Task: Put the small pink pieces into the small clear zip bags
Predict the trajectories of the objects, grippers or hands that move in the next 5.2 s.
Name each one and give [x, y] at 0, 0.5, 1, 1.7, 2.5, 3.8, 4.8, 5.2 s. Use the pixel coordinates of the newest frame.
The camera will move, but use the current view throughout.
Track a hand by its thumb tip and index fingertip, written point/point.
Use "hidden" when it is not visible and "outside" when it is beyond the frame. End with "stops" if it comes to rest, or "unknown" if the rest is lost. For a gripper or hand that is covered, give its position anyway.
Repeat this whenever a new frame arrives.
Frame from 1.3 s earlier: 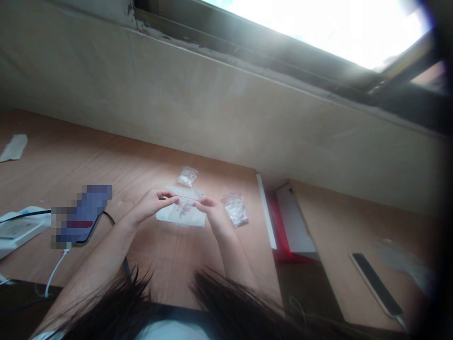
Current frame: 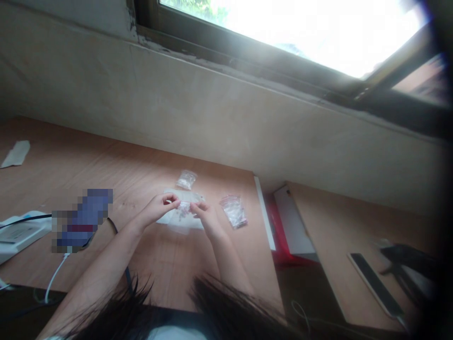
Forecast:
small clear zip bag: [183, 217] [184, 223] [185, 222] [189, 176] [184, 178] stops
small clear zip bag: hidden hidden hidden hidden hidden [231, 212] [185, 216] [186, 216]
left hand: [182, 202]/[179, 207] [187, 205]/[185, 211] [181, 205]/[181, 212] [164, 208]/[165, 213] [164, 208]/[165, 212] [175, 214]/[180, 210] [190, 215]/[186, 217] [191, 218]/[190, 217]
right hand: [192, 204]/[190, 209] [192, 205]/[191, 210] [193, 205]/[196, 213] [193, 175]/[198, 174] [186, 179]/[187, 175] [232, 222]/[226, 219] [188, 209]/[190, 218] [190, 211]/[191, 218]

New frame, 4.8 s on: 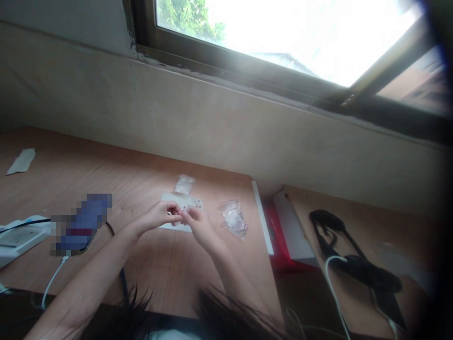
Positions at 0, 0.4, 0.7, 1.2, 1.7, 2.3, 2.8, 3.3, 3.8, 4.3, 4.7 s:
small clear zip bag: [180, 218] [181, 219] [180, 221] [179, 224] [179, 214] [178, 207] [169, 211] [162, 217] stops
left hand: [185, 217]/[181, 220] [185, 220]/[185, 219] [185, 215]/[185, 220] [185, 215]/[185, 222] [182, 204]/[179, 208] [176, 204]/[172, 207] [163, 207]/[163, 213] [155, 211]/[153, 218] [152, 213]/[151, 218] [152, 209]/[153, 219] [155, 207]/[152, 220]
right hand: [183, 211]/[185, 221] [185, 213]/[186, 221] [185, 212]/[184, 220] [185, 213]/[186, 222] [180, 208]/[181, 212] [184, 205]/[183, 210] [177, 208]/[177, 206] [169, 220]/[173, 219] [172, 222]/[173, 221] stops

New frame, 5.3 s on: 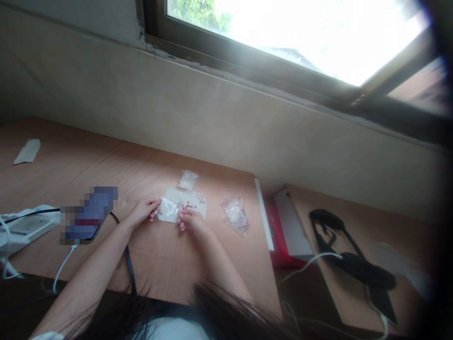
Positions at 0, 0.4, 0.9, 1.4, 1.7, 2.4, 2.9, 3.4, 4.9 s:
small clear zip bag: [168, 211] [170, 210] [172, 210] [173, 211] [173, 211] [175, 209] [184, 214] [191, 219] [189, 210]
left hand: [164, 200]/[161, 210] [165, 198]/[163, 210] [169, 200]/[166, 206] [172, 200]/[168, 207] [172, 199]/[168, 206] [174, 201]/[172, 204] [181, 200]/[182, 203] [186, 207]/[185, 211] [186, 196]/[184, 203]
right hand: [179, 216]/[180, 216] [181, 215]/[180, 216] [181, 215]/[180, 217] [181, 215]/[181, 217] [182, 215]/[181, 217] [185, 212]/[183, 213] [197, 204]/[193, 202] [201, 206]/[201, 209] [197, 196]/[195, 204]

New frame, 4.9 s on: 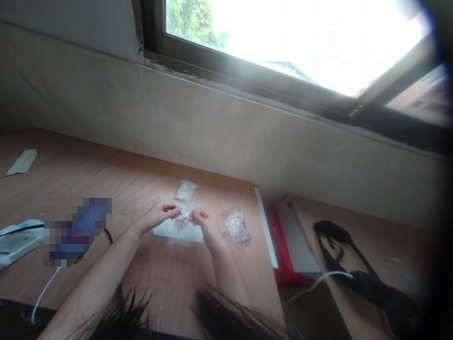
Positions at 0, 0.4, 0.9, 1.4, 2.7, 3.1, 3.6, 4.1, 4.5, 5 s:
small clear zip bag: [184, 226] [184, 224] [188, 187] [186, 191] stops
small clear zip bag: hidden hidden hidden hidden [187, 230] [182, 226] [182, 239] [179, 242] [185, 232] [186, 230]
left hand: [181, 210]/[180, 217] [177, 206]/[176, 214] [158, 222]/[163, 218] [159, 222]/[162, 219] [183, 231]/[183, 233] [188, 225]/[184, 230] [191, 228]/[188, 234] [187, 233]/[188, 242] [184, 222]/[181, 229] [186, 226]/[181, 233]
right hand: [193, 210]/[192, 218] [187, 217]/[186, 220] [190, 186]/[194, 186] [214, 206]/[218, 201] [199, 222]/[197, 219] [187, 219]/[184, 229] [189, 228]/[188, 237] [187, 232]/[184, 245] [194, 220]/[196, 231] [188, 224]/[186, 227]

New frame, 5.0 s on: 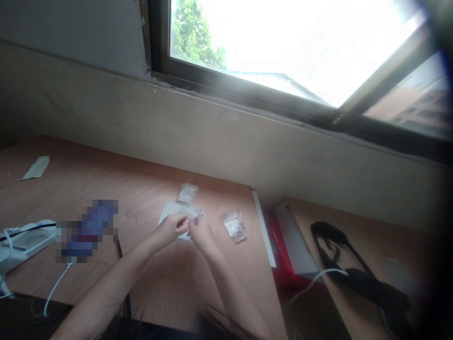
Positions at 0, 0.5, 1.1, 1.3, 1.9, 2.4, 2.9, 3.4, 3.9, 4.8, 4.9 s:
small clear zip bag: [188, 228] [186, 224] [178, 219] [173, 220] [169, 225] [170, 221] [173, 220] [176, 222] [181, 223] [188, 225] [189, 225]
left hand: [188, 223]/[184, 229] [181, 235]/[179, 237] [172, 217]/[170, 220] [171, 217]/[168, 221] [163, 213]/[162, 223] [168, 207]/[167, 216] [173, 208]/[170, 215] [177, 208]/[172, 216] [166, 231]/[166, 231] [185, 216]/[185, 217] [185, 216]/[185, 216]
right hand: [190, 222]/[188, 225] [193, 227]/[187, 225] [189, 213]/[194, 212] [182, 216]/[184, 220] [180, 221]/[179, 226] [182, 221]/[181, 227] [182, 222]/[181, 228] [184, 222]/[182, 226] [196, 214]/[197, 215] [200, 216]/[201, 218] [200, 216]/[200, 218]

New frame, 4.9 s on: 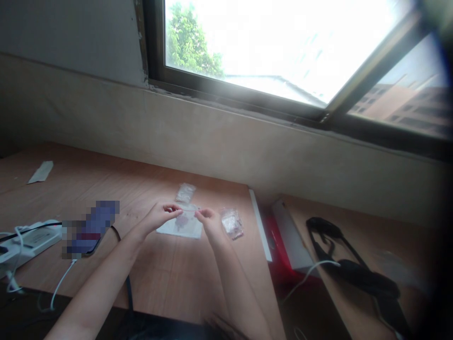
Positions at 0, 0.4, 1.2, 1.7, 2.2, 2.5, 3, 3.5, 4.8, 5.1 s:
small clear zip bag: [186, 220] [185, 221] [185, 230] [184, 226] [191, 191] [188, 190] stops
small clear zip bag: hidden hidden hidden hidden hidden hidden hidden [228, 220] [185, 218] [182, 221]
left hand: [182, 211]/[183, 213] [181, 211]/[180, 213] [182, 213]/[182, 218] [181, 211]/[181, 216] [168, 217]/[170, 221] [168, 217]/[170, 220] [168, 218]/[169, 221] [165, 222]/[167, 225] [181, 216]/[183, 219] [184, 216]/[183, 222]
right hand: [196, 212]/[197, 214] [192, 212]/[191, 215] [189, 213]/[191, 218] [194, 209]/[194, 219] [196, 190]/[197, 192] [190, 190]/[198, 187] [227, 223]/[231, 217] [228, 230]/[228, 228] [194, 213]/[193, 210] [185, 212]/[187, 220]

